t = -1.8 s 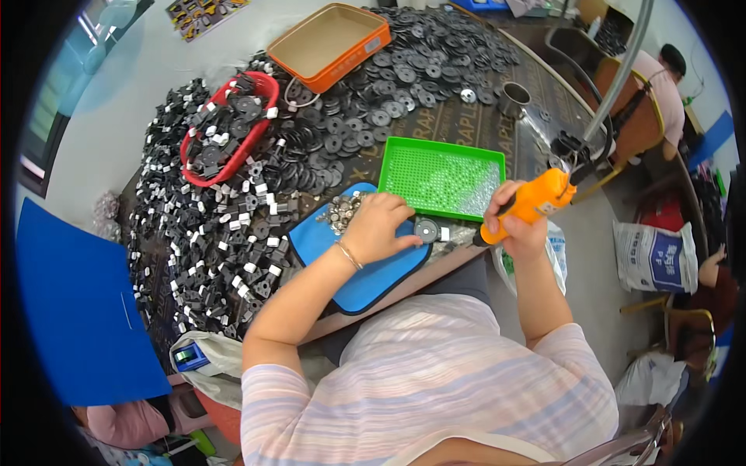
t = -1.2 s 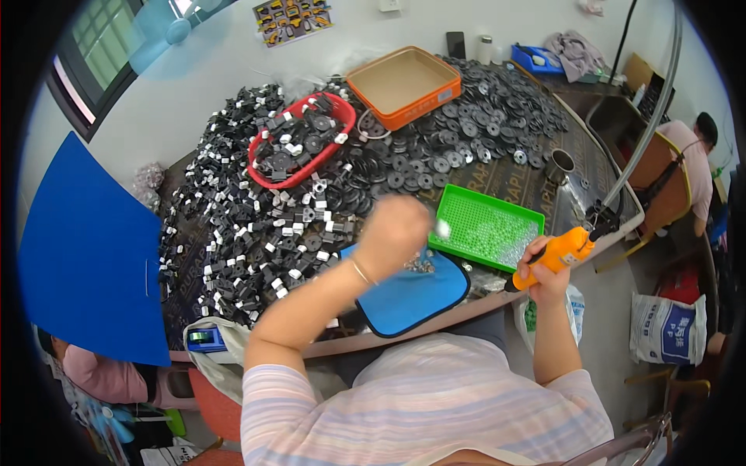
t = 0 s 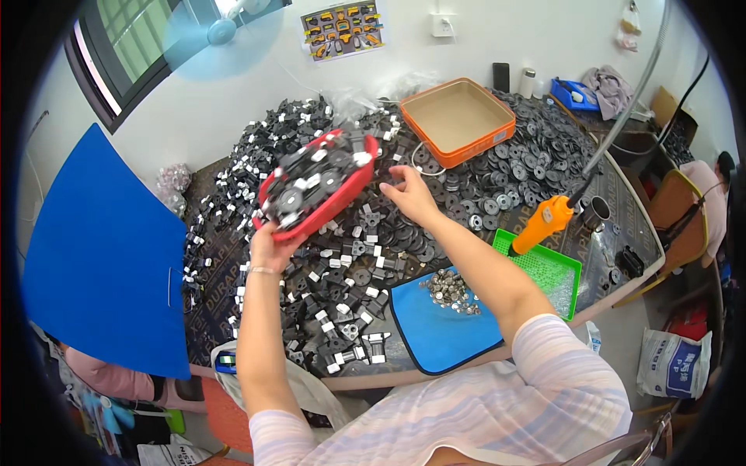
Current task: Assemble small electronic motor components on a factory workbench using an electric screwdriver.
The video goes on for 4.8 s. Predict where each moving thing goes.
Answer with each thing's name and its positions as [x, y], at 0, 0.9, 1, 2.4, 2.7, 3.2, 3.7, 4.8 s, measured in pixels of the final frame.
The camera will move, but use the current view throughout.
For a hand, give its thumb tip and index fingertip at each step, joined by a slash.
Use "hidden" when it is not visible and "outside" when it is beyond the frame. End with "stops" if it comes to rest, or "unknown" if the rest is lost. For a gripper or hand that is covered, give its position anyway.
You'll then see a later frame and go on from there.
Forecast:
red plastic basket: [317, 184] [267, 287] [275, 291] [300, 404] [302, 443] [313, 425] [279, 424] [324, 195]
white woven sack: [297, 384] [297, 384] [297, 384] [297, 384] [267, 377] [284, 423] [288, 418] [283, 402]
left hand: [275, 220]/[283, 214] [237, 354]/[229, 331] [246, 361]/[242, 338] [218, 441]/[243, 424] [284, 435]/[282, 427] outside outside [274, 242]/[272, 232]
right hand: [382, 187]/[392, 171] [353, 147]/[341, 140] [351, 149]/[346, 137] [362, 364]/[342, 371] [350, 414]/[335, 411] [323, 431]/[325, 390] [308, 432]/[276, 408] [445, 319]/[436, 311]

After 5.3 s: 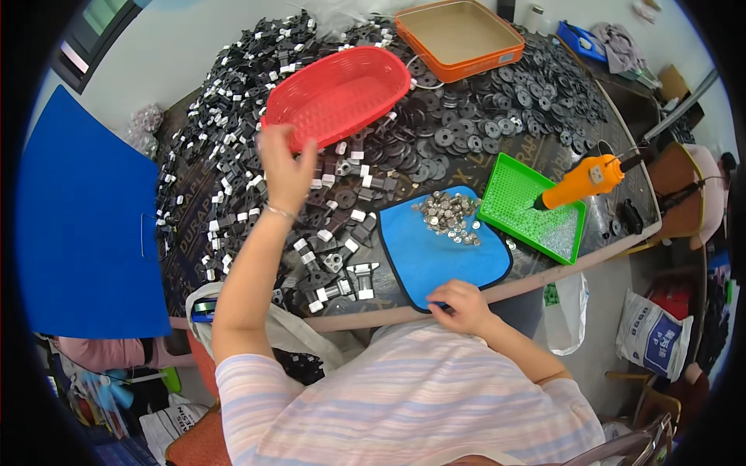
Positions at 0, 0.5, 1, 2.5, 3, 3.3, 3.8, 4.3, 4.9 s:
red plastic basket: [337, 97] [321, 80] stops
black bracket with white tip: hidden hidden hidden [449, 280] [449, 280] [463, 279] hidden hidden [486, 279]
black bracket with white tip: hidden hidden hidden hidden [412, 276] [412, 276] [412, 276] [413, 284] [419, 292]
black bracket with white tip: hidden hidden hidden [392, 228] [432, 244] [434, 248] [436, 248] [449, 279] [449, 279]
black bracket with white tip: hidden hidden hidden hidden [346, 266] [421, 262] [416, 254] [441, 260] [441, 260]
left hand: [313, 144]/[293, 136] [367, 139]/[339, 118] [346, 150]/[322, 134] [340, 271]/[336, 247] [327, 274]/[327, 247] [390, 264]/[401, 235] [384, 261]/[395, 232] [396, 273]/[394, 226] [382, 268]/[382, 254]
right hand: [433, 305]/[433, 299] [432, 310]/[432, 307] [434, 316]/[432, 314] [397, 245]/[384, 225] [452, 282]/[440, 257] [474, 287]/[466, 267] [446, 262]/[441, 237] [459, 274]/[450, 264] [433, 237]/[425, 228]

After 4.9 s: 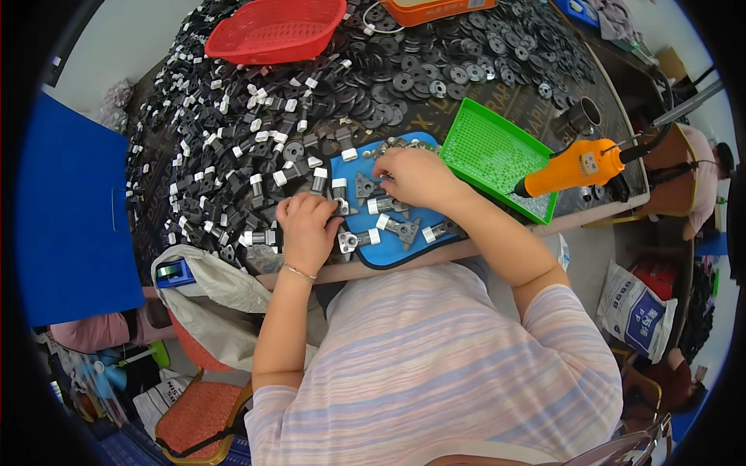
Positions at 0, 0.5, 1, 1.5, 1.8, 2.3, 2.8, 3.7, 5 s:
handful of small metal caps: hidden hidden [389, 159] [390, 158] [392, 174] [377, 206] [380, 210] [365, 211] [357, 216]
left hand: [336, 220]/[335, 205] [367, 219]/[369, 205] [359, 235]/[356, 219] [360, 236]/[357, 221] [363, 222]/[360, 206] [369, 208]/[376, 197] [375, 213]/[383, 205] [358, 214]/[362, 201] [355, 220]/[357, 206]
right hand: [390, 186]/[382, 177] [407, 193]/[403, 186] [399, 165]/[397, 157] [401, 163]/[397, 159] [390, 181]/[383, 170] [387, 212]/[379, 201] [389, 215]/[385, 208] [401, 206]/[400, 200] [403, 207]/[394, 196]

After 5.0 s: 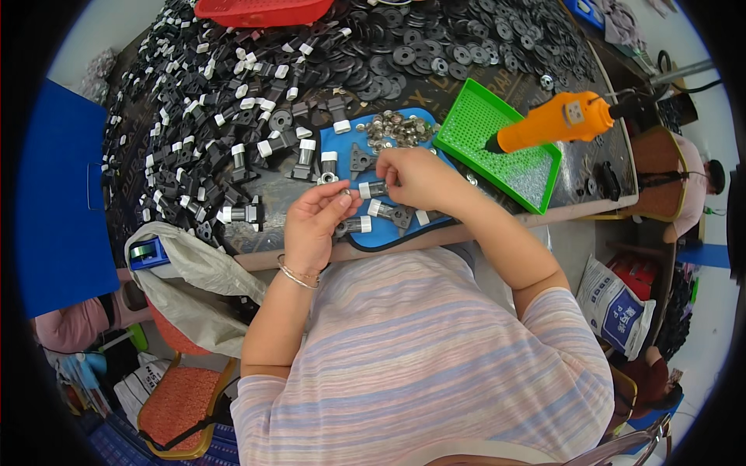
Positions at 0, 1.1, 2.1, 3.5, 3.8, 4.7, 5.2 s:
handful of small metal caps: [347, 193] [334, 192] hidden [298, 200] [306, 200] [334, 197] [345, 197]
left hand: [345, 197]/[347, 183] [328, 200]/[333, 184] unknown
right hand: [396, 186]/[387, 174] [346, 198]/[341, 181] [335, 172]/[336, 157] [345, 222]/[344, 208] [347, 220]/[345, 203] [345, 200]/[352, 185] [403, 211]/[401, 197]

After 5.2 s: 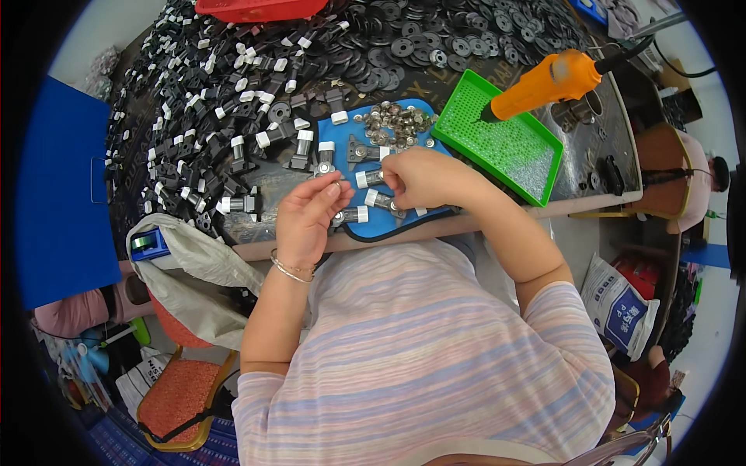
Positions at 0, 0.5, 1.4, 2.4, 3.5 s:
handful of small metal caps: [342, 187] [354, 187] [373, 181] [347, 180] [265, 201]
right hand: [401, 202]/[399, 188] [381, 195]/[384, 177] [449, 198]/[453, 185] [433, 187]/[439, 171] [311, 146]/[298, 146]

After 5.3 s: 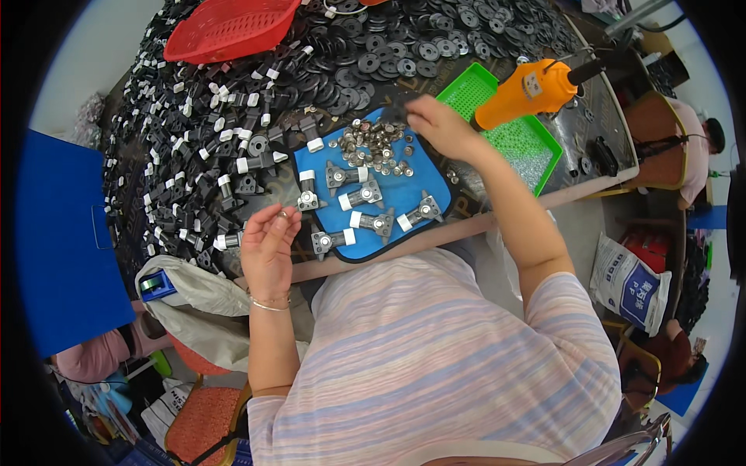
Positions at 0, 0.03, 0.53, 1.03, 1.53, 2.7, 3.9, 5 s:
black bracket with white tip: [395, 110] [398, 126] [428, 183] [432, 179] hidden [427, 178] [383, 171] [383, 171]
black bracket with white tip: [311, 134] [311, 134] [311, 134] [311, 134] [311, 134] [311, 134] [313, 134] [390, 169]
handful of small metal caps: [283, 214] [283, 215] [294, 210] [358, 204] [397, 206] hidden [321, 212] hidden
left hand: [280, 219]/[277, 205] [280, 220]/[277, 205] [289, 216]/[286, 201] [352, 210]/[351, 193] [394, 213]/[391, 193] unknown
right hand: [410, 116]/[404, 107] [414, 131]/[407, 122] [436, 178]/[426, 170] [432, 189]/[432, 175] [412, 214]/[400, 199] [436, 191]/[431, 178] [321, 155]/[312, 128] [385, 158]/[377, 163]

